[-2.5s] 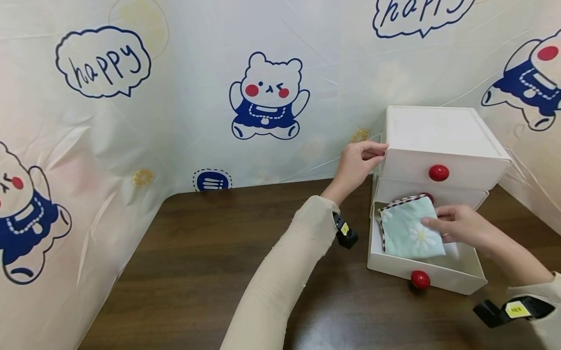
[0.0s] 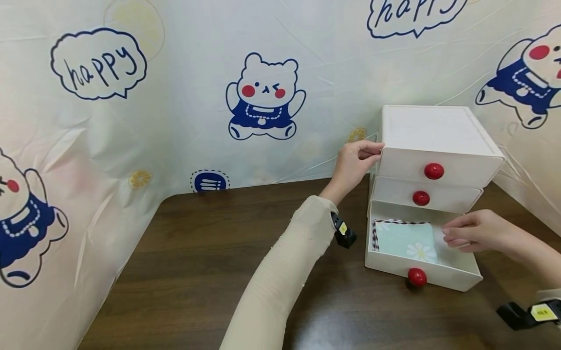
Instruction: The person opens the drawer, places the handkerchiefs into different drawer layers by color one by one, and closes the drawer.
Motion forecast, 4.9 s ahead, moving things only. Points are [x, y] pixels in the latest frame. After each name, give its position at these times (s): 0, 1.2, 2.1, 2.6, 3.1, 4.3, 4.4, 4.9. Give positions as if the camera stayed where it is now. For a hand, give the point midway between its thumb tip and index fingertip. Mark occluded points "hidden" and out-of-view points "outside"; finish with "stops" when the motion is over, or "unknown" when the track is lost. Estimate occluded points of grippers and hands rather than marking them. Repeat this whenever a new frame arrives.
white drawer with red knob: [419, 252] [419, 252] [419, 252] [419, 250] [417, 242] [416, 233] [416, 232] [416, 226]
right hand: [437, 235] [439, 262] [429, 285] [420, 285] [416, 273] [414, 258] [413, 256] [412, 246]

